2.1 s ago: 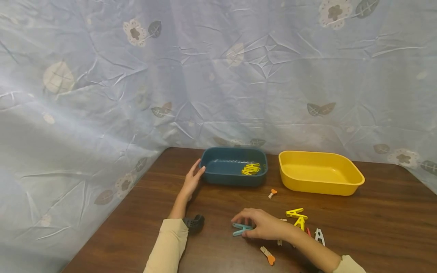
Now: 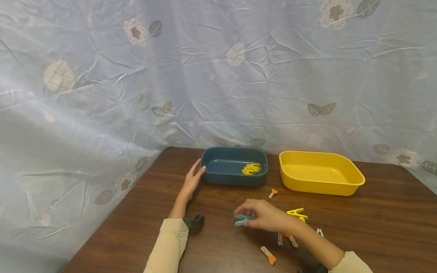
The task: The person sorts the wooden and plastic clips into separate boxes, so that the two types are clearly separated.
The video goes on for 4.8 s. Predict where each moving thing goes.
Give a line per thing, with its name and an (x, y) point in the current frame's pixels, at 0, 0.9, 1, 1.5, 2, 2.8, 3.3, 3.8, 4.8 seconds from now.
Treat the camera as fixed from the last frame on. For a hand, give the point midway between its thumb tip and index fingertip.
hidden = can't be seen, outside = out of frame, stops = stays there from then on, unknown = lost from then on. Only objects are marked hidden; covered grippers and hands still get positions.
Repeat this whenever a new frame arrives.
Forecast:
light blue plastic clip: (244, 220) (245, 196) (245, 195) (246, 184) (245, 175) (243, 166) (241, 169) (240, 169) hidden
right hand: (238, 218) (240, 195) (240, 194) (241, 183) (242, 174) (241, 166) stops

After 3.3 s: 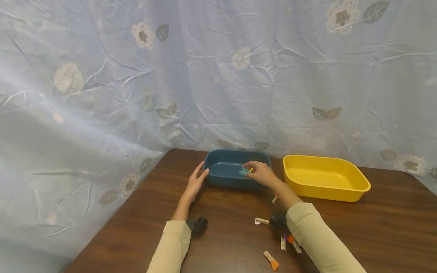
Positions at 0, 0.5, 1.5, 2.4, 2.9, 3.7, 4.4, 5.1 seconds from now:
right hand: (243, 171) (243, 171) (243, 172) (258, 171) (286, 195) (299, 214) (300, 212) (302, 216)

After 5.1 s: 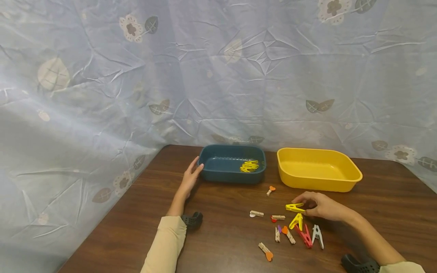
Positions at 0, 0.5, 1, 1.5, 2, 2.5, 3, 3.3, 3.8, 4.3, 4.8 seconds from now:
yellow plastic clip: (295, 207) (295, 206) (295, 204) (293, 195) (285, 187) (276, 181) (270, 175) (268, 173) (262, 169) (255, 165) (249, 161)
right hand: (296, 207) (297, 206) (296, 202) (294, 194) (286, 186) (278, 180) (271, 176) (269, 173) (264, 169) (258, 165) (250, 162)

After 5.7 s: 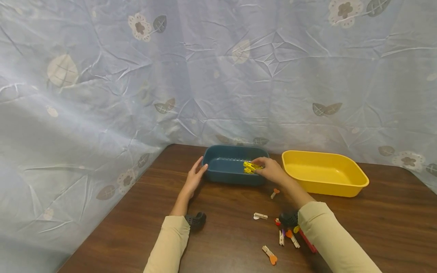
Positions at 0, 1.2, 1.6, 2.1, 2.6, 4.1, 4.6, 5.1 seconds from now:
yellow plastic clip: (296, 229) (296, 229) (296, 229) (296, 229) (300, 225) (300, 222) (302, 211) (290, 194)
right hand: (252, 167) (252, 166) (257, 166) (279, 188) (299, 221) (301, 220) (303, 210) (290, 193)

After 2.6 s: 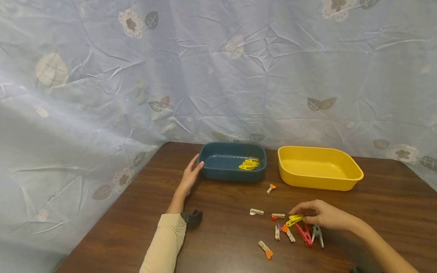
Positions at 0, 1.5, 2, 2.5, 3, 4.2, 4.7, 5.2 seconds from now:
yellow plastic clip: (294, 220) (294, 217) (296, 205) (284, 189) (267, 176) (247, 164) stops
right hand: (294, 216) (296, 215) (298, 205) (285, 189) (268, 176) (248, 163) stops

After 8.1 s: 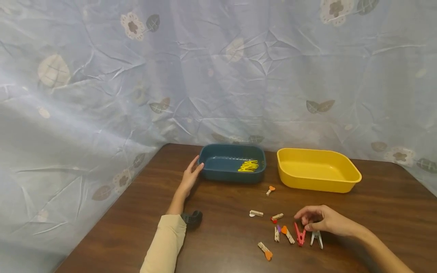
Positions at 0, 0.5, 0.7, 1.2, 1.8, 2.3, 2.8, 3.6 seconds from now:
red plastic clip: (300, 235) (300, 236) (299, 234) (298, 234) (298, 234) (297, 224) (284, 210) (267, 185)
right hand: (299, 222) (298, 226) (298, 227) (299, 228) (300, 228) (298, 220) (286, 207) (270, 184)

